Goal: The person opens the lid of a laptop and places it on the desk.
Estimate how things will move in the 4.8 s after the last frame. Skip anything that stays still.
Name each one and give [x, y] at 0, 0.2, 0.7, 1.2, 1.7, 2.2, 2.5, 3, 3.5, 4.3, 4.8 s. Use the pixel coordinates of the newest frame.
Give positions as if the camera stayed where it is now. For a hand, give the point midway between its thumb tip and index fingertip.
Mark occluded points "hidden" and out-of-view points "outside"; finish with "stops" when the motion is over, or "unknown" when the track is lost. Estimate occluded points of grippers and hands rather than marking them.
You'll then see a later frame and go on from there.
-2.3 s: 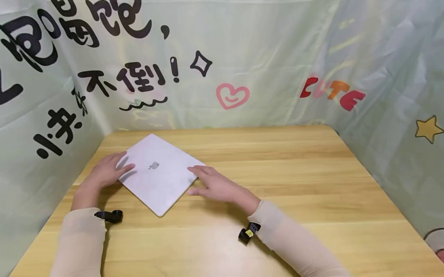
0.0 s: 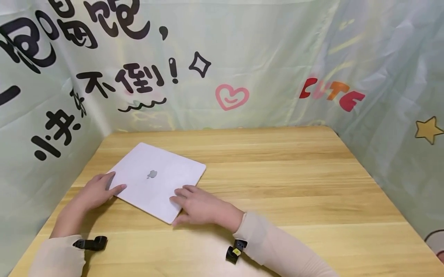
silver laptop: [155, 179] [155, 181] [155, 183] [157, 184] [156, 183] [158, 183] [161, 182] [167, 180] [174, 180] [186, 179] [197, 178]
left hand: [121, 179] [119, 182] [118, 188] [119, 192] [125, 195] [126, 195] [129, 196] [136, 196] [144, 196] [160, 198] [172, 197]

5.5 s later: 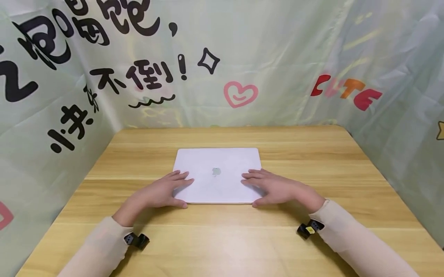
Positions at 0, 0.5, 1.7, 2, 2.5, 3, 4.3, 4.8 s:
silver laptop: [217, 175] [226, 174] [235, 175] stops
left hand: [193, 194] [204, 193] [212, 194] [209, 195] [207, 195] [204, 189] unknown
right hand: [251, 194] [262, 194] [271, 194] [270, 194] [254, 184] [236, 189] unknown

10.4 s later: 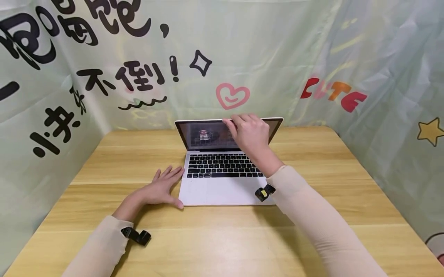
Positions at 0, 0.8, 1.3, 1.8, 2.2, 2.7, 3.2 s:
right hand: [231, 119] [231, 109] [229, 102] [229, 98] [229, 95] [229, 95] [233, 94]

